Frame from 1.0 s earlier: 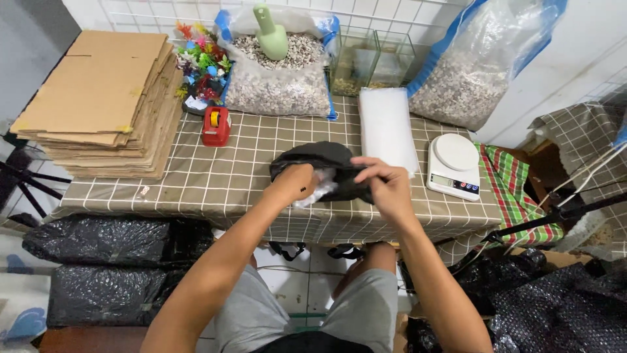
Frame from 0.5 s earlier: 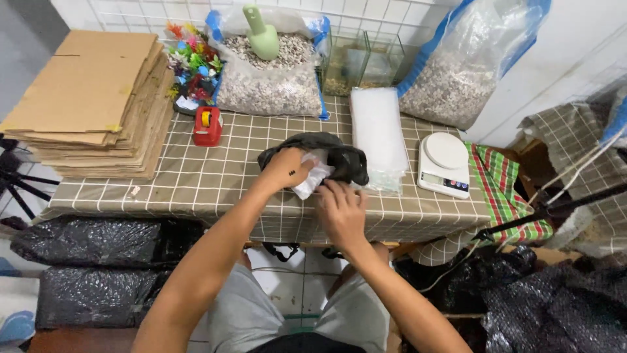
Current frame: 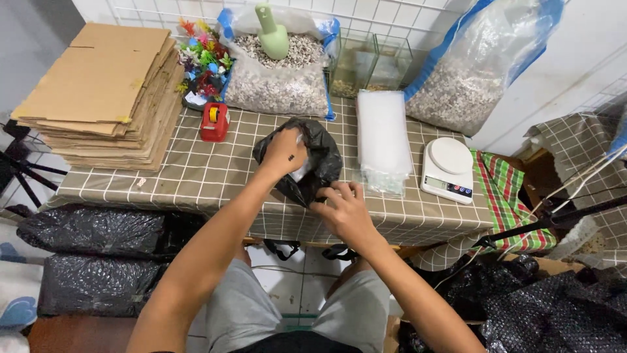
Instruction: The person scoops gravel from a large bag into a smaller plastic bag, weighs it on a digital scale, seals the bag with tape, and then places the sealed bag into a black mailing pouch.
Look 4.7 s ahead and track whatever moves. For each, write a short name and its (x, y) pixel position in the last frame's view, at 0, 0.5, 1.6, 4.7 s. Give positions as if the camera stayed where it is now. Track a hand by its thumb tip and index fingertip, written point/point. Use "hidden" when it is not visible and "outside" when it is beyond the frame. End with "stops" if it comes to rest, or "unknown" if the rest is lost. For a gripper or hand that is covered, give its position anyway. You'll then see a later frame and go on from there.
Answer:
black plastic bag: (306, 160) (304, 168) (312, 169) (293, 154)
small clear plastic packet: (299, 167) (315, 178) hidden hidden
left hand: (305, 139)/(303, 141) (308, 175)/(300, 177) (324, 187)/(325, 162) (261, 113)/(255, 107)
right hand: (319, 206)/(314, 208) (327, 202)/(324, 206) (363, 174)/(358, 137) (459, 145)/(456, 119)

